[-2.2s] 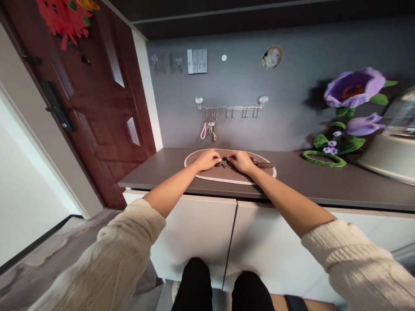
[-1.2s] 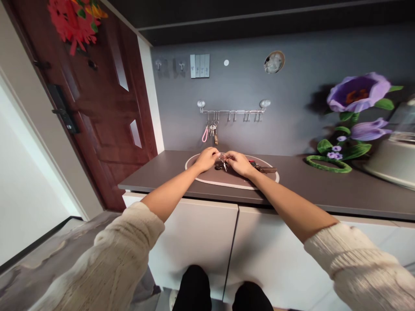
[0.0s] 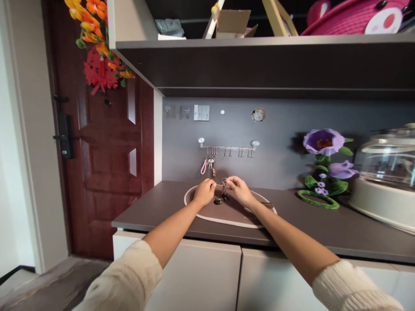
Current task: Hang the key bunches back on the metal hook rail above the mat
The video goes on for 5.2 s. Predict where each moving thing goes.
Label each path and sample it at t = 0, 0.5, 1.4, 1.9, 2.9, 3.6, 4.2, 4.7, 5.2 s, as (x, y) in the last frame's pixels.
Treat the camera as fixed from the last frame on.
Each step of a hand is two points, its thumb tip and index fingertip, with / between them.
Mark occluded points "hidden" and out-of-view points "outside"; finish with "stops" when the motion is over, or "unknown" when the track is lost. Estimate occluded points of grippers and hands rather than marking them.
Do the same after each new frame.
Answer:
small silver key bunch: (224, 187) (222, 163) (217, 159) stops
left hand: (214, 183)/(215, 188) (210, 181)/(212, 186) (211, 181)/(213, 185) (211, 181)/(213, 185) (217, 195)/(218, 196) (218, 199)/(218, 201) (219, 191)/(218, 193) (219, 190)/(218, 191) (220, 190)/(220, 189)
right hand: (227, 180)/(227, 182) (225, 157)/(224, 158) (218, 153)/(216, 155) (219, 156)/(217, 158) (227, 193)/(224, 192) (225, 195)/(224, 194) (220, 196)/(220, 195) (219, 192)/(221, 193) (222, 190)/(222, 192)

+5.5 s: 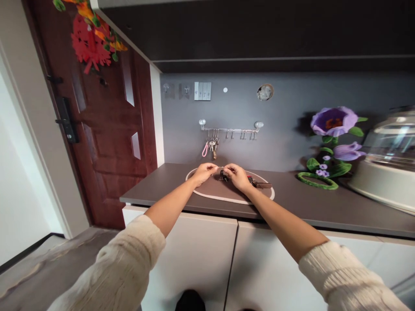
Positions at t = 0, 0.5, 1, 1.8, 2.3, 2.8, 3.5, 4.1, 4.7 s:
small black-headed keys: (222, 172) (226, 160) (227, 143) stops
left hand: (219, 168)/(219, 168) (218, 167)/(216, 173) (218, 169)/(215, 174) (218, 169)/(216, 174) (219, 170)/(217, 175) (219, 174)/(220, 176) (226, 177)/(222, 175) (221, 179)/(220, 182) (219, 173)/(221, 175)
right hand: (225, 169)/(224, 171) (229, 157)/(228, 159) (230, 140)/(229, 140) (229, 140)/(228, 140) (230, 145)/(228, 144) (228, 160)/(228, 159) (232, 178)/(230, 174) stops

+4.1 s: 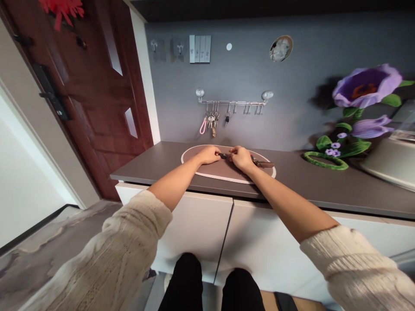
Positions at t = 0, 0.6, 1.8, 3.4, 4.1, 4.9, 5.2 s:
small black-headed keys: (224, 156) (222, 153) (224, 147) (237, 130) (236, 116) (236, 119) (236, 119)
left hand: (220, 157)/(219, 161) (218, 151)/(221, 153) (220, 145)/(224, 147) (223, 153)/(220, 158) stops
right hand: (231, 155)/(228, 152) (233, 154)/(229, 152) (226, 150)/(225, 149) (240, 126)/(237, 128) (240, 112)/(237, 114) (238, 117)/(236, 117) (238, 119)/(235, 119)

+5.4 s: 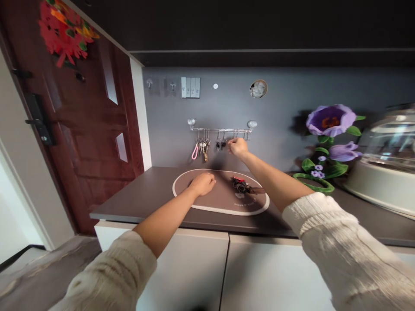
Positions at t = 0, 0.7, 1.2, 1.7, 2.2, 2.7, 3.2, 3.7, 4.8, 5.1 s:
key bunch with red tag: (239, 181) (239, 181) (239, 181) (239, 181) (239, 181) (239, 181) (239, 181) (242, 182) (234, 177) (230, 166)
left hand: (215, 181)/(213, 184) (227, 180)/(228, 183) (233, 182)/(234, 184) (234, 186)/(237, 185) (232, 187)/(237, 189) (235, 186)/(239, 185) (240, 185)/(237, 189) (241, 186)/(238, 189) (232, 173)/(233, 176) (229, 163)/(230, 164)
right hand: (229, 145)/(227, 144) (247, 162)/(243, 161) (250, 177)/(247, 175) (248, 184)/(245, 184) (249, 182)/(245, 181) (250, 181)/(246, 180) stops

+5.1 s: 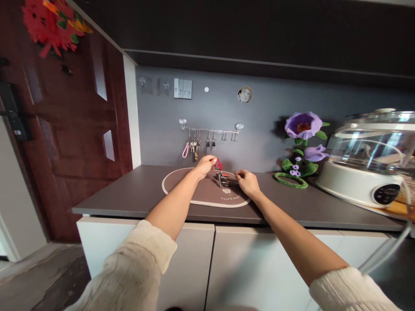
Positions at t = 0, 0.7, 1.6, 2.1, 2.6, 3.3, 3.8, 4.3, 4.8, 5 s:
key bunch with red tag: (219, 164) (225, 166) (228, 172) (235, 165) (228, 147) (221, 146) (221, 148) stops
left hand: (218, 160)/(218, 161) (225, 159)/(222, 161) (219, 164)/(219, 164) (216, 160)/(217, 163) (211, 159)/(213, 162) (212, 157)/(214, 160) (211, 159)/(213, 161) (213, 162)/(214, 163) (217, 176)/(221, 174) (217, 178)/(221, 177)
right hand: (237, 175)/(234, 175) (226, 176)/(228, 176) (236, 167)/(234, 169) (237, 156)/(236, 159) (232, 142)/(231, 142) (225, 139)/(226, 138) (225, 143)/(225, 143) (230, 151)/(229, 150) (230, 173)/(229, 172) (230, 175)/(227, 173)

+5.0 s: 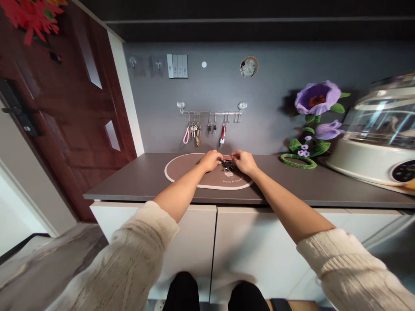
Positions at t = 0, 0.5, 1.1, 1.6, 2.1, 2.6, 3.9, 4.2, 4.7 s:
black keys with brown strap: (228, 162) (223, 161) (220, 157) (220, 151) (224, 154) (226, 155) (229, 133) (231, 126) (229, 124)
left hand: (220, 162)/(224, 161) (218, 156)/(220, 156) (216, 147)/(219, 147) (218, 144)/(218, 144) (225, 147)/(224, 147) (228, 148)/(226, 147) (222, 143)/(222, 146) stops
right hand: (234, 158)/(230, 157) (233, 157)/(229, 156) (233, 156)/(229, 155) (231, 151)/(228, 150) (227, 150)/(226, 150) (229, 148)/(229, 150) (236, 124)/(237, 130) (236, 119)/(238, 123) (235, 122)/(234, 120)

